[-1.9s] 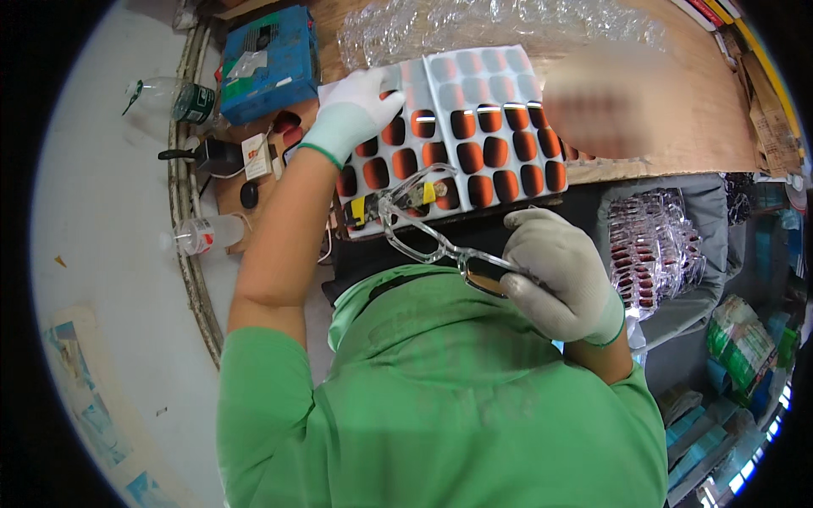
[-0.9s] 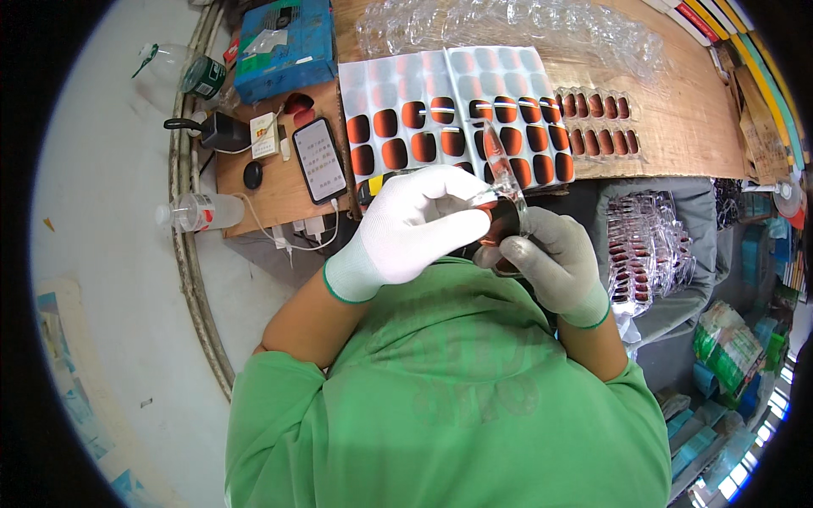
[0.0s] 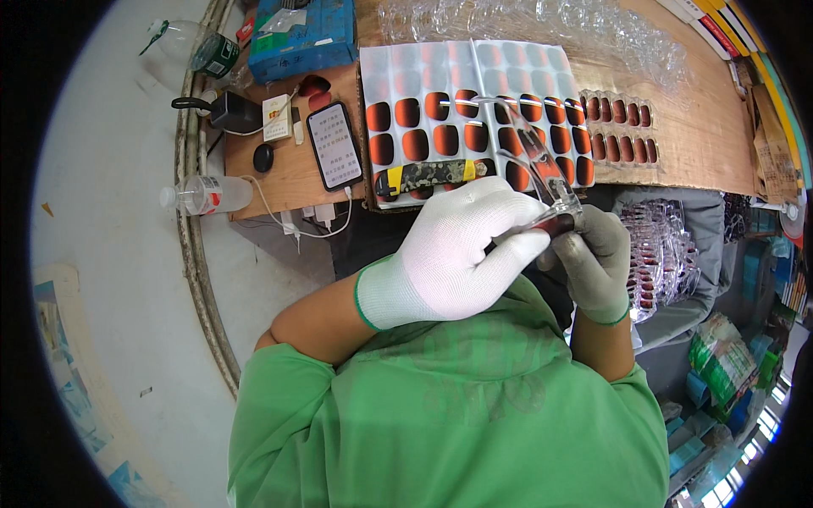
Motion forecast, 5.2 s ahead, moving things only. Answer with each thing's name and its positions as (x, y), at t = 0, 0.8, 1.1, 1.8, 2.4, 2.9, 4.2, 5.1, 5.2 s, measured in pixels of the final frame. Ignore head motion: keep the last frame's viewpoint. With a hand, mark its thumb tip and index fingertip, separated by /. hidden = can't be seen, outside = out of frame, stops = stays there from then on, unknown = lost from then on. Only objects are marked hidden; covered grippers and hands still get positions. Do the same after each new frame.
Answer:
clear sunglasses frame: (559, 221) (554, 224) (541, 195) (527, 182) (566, 133) (651, 140) (659, 131) stops
clear sunglasses frame: hidden hidden hidden hidden hidden (380, 28) (365, 78) (481, 175) (484, 188)
brown gradient lens: (554, 225) (565, 230) (541, 199) (515, 191) hidden hidden hidden hidden hidden
brown gradient lens: (506, 110) (506, 110) (506, 110) (506, 110) (506, 110) (506, 110) (510, 105) (517, 169) (522, 183)
left hand: (532, 241)/(538, 225) (521, 233)/(535, 218) (514, 209)/(518, 198) (504, 207)/(503, 184) (500, 119)/(502, 100) (387, 14)/(382, 17) (351, 83)/(352, 59) (480, 192)/(492, 182) (486, 207)/(497, 194)
right hand: (561, 239)/(539, 228) (555, 240)/(542, 220) (545, 217)/(530, 201) (530, 206)/(522, 189) (576, 153)/(575, 142) (656, 132)/(657, 136) (510, 112)/(519, 102) (533, 180)/(524, 159) (539, 193)/(522, 174)

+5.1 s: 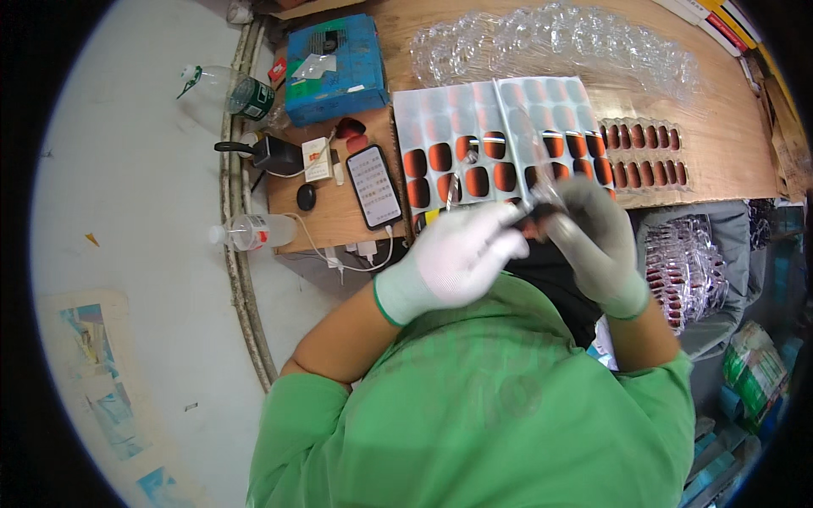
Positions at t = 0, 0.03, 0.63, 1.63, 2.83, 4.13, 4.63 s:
clear sunglasses frame: (508, 222) (511, 233) (504, 224) (496, 227) (580, 213) (552, 243) (558, 230)
brown gradient lens: (539, 218) (543, 230) (533, 215) (522, 226) (610, 226) hidden hidden
brown gradient lens: (494, 145) (494, 145) (494, 145) (494, 145) (497, 147) (542, 246) (551, 231)
left hand: (508, 237)/(519, 227) (513, 250)/(523, 237) (505, 234)/(510, 217) (499, 240)/(507, 227) (502, 156)/(478, 141) (527, 255)/(543, 234) (532, 242)/(536, 228)
right hand: (554, 225)/(546, 206) (559, 237)/(544, 219) (543, 220)/(541, 219) (537, 237)/(540, 236) (630, 247)/(621, 228) (557, 266)/(533, 260) (563, 248)/(542, 239)

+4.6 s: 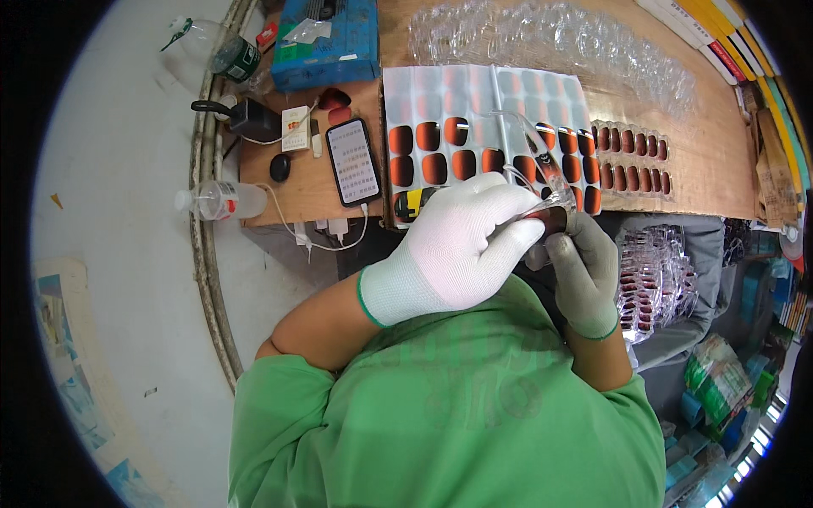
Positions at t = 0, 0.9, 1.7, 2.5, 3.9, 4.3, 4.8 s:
clear sunglasses frame: (554, 218) (555, 238) (657, 155) (674, 168) stops
clear sunglasses frame: hidden hidden hidden (439, 30) (498, 193) (510, 217) (510, 205)
brown gradient lens: (546, 220) (545, 239) hidden hidden hidden hidden hidden
brown gradient lens: (545, 136) (545, 136) (545, 136) (549, 135) (536, 192) (546, 212) (545, 201)
left hand: (527, 228)/(532, 215) (527, 256)/(532, 233) (434, 30)/(434, 20) (453, 23)/(447, 13) (496, 207)/(504, 187) (510, 234)/(520, 215) (517, 215)/(516, 204)
right hand: (554, 238)/(533, 228) (549, 253)/(541, 239) (652, 173)/(647, 166) (553, 143)/(558, 131) (545, 205)/(560, 180) (554, 214)/(552, 188) (548, 207)/(538, 206)

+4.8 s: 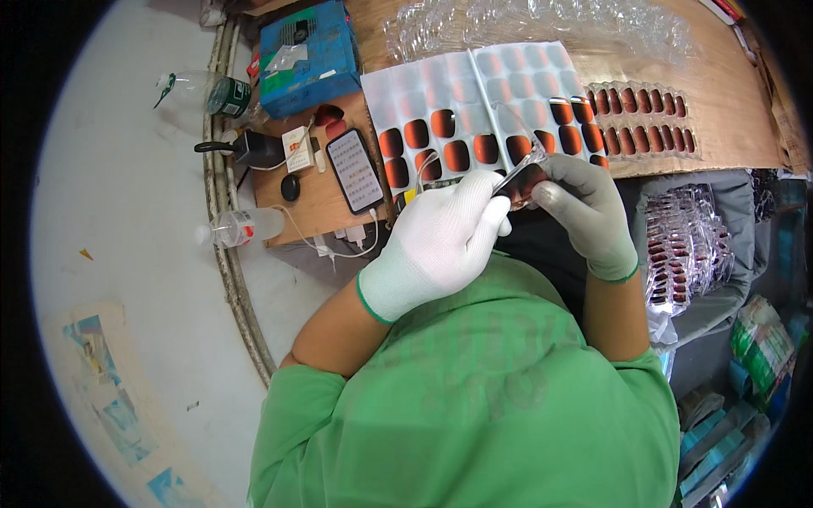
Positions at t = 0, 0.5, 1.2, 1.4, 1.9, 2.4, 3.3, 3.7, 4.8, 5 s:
clear sunglasses frame: (495, 193) (492, 197) (491, 237) (496, 253) (491, 199) (566, 192) (551, 216) (564, 223) (697, 113) (682, 134)
brown gradient lens: (523, 184) (514, 191) (490, 241) (496, 249) (522, 208) hidden hidden hidden hidden hidden
brown gradient lens: (442, 123) (442, 123) (442, 123) (442, 123) (439, 125) (493, 198) (539, 220) (554, 230) hidden hidden
left hand: (500, 203)/(502, 191) (489, 208)/(489, 190) (469, 255)/(486, 215) (464, 262)/(488, 232) (447, 129)/(423, 119) (499, 212)/(489, 199) (517, 232)/(527, 219) (524, 240)/(528, 227) (366, 43)/(354, 44) (376, 39)/(369, 40)
right hand: (536, 188)/(530, 189) (527, 191)/(523, 195) (497, 259)/(506, 234) (495, 266)/(508, 234) (555, 231)/(545, 211) (562, 229)/(559, 180) (548, 239)/(518, 228) (558, 246)/(534, 230) (703, 106)/(703, 111) (687, 121)/(686, 123)

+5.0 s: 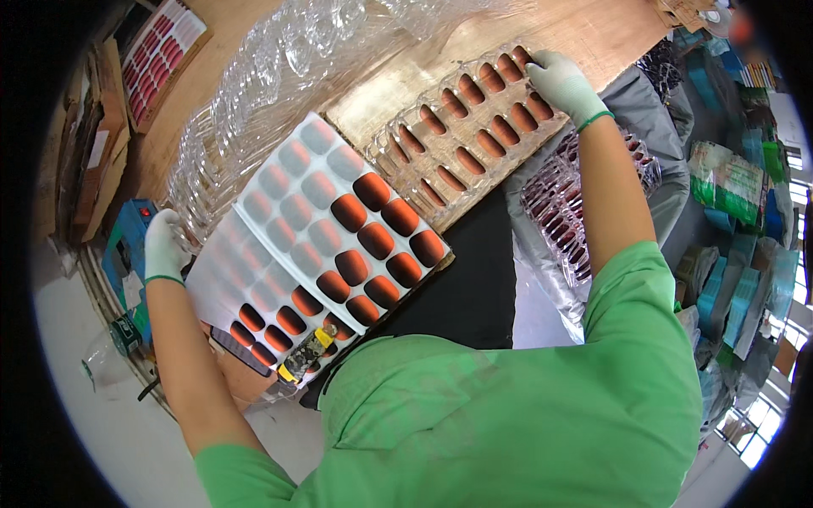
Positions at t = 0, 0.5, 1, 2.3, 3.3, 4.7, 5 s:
clear sunglasses frame: (533, 74) (532, 83) (529, 98) stops
clear sunglasses frame: (185, 235) (239, 304) (305, 409) (350, 402) (342, 448) (331, 436) (332, 430)
brown gradient lens: (371, 190) (352, 197) (335, 285) (367, 388) (367, 439) (351, 427) (356, 423)
left hand: (177, 209)/(172, 218) (267, 315)/(254, 297) (311, 415)/(307, 398) (350, 418)/(343, 400) (345, 459)/(355, 449) (338, 449)/(343, 438) (338, 442)/(339, 427)
right hand: (531, 63)/(532, 61) (361, 209)/(361, 180) (343, 295)/(328, 285) (375, 391)/(378, 383) (373, 457)/(379, 440) (355, 442)/(369, 429) (362, 444)/(367, 430)

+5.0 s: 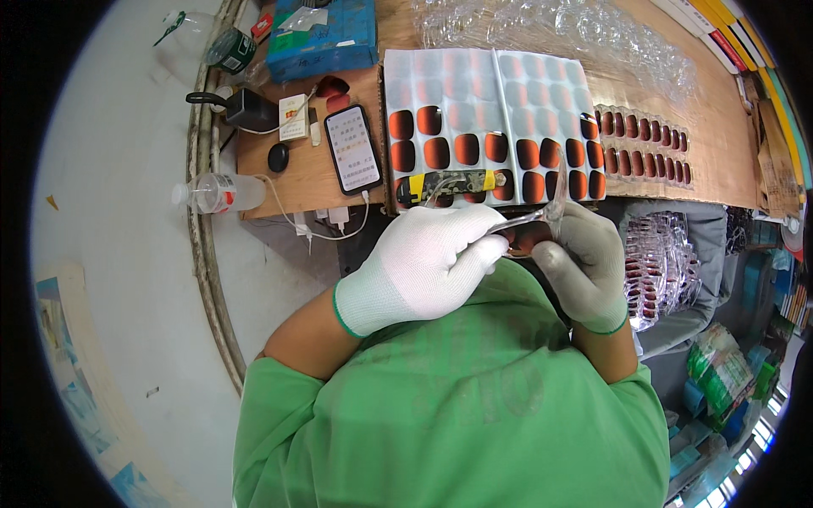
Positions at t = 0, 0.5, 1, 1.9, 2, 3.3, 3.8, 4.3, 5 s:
clear sunglasses frame: (498, 227) (513, 230) (504, 227) (520, 208) (522, 209) (543, 244) (531, 237) (551, 259) (570, 210)
brown gradient lens: (401, 124) (401, 124) (401, 124) (501, 192) (503, 191) (533, 250) (519, 243) (543, 265) (561, 212)
left hand: (490, 246)/(496, 234) (496, 253)/(514, 214) (471, 246)/(489, 216) (488, 195)/(480, 176) (494, 197)/(485, 179) (513, 269)/(519, 254) (505, 251)/(506, 242) (522, 274)/(514, 267) (545, 199)/(558, 170)
right hand: (533, 252)/(542, 245) (524, 257)/(534, 239) (508, 244)/(541, 194) (524, 240)/(525, 173) (520, 237)/(521, 177) (547, 265)/(528, 262) (539, 256)/(522, 246) (550, 269)/(534, 256) (572, 224)/(571, 210)

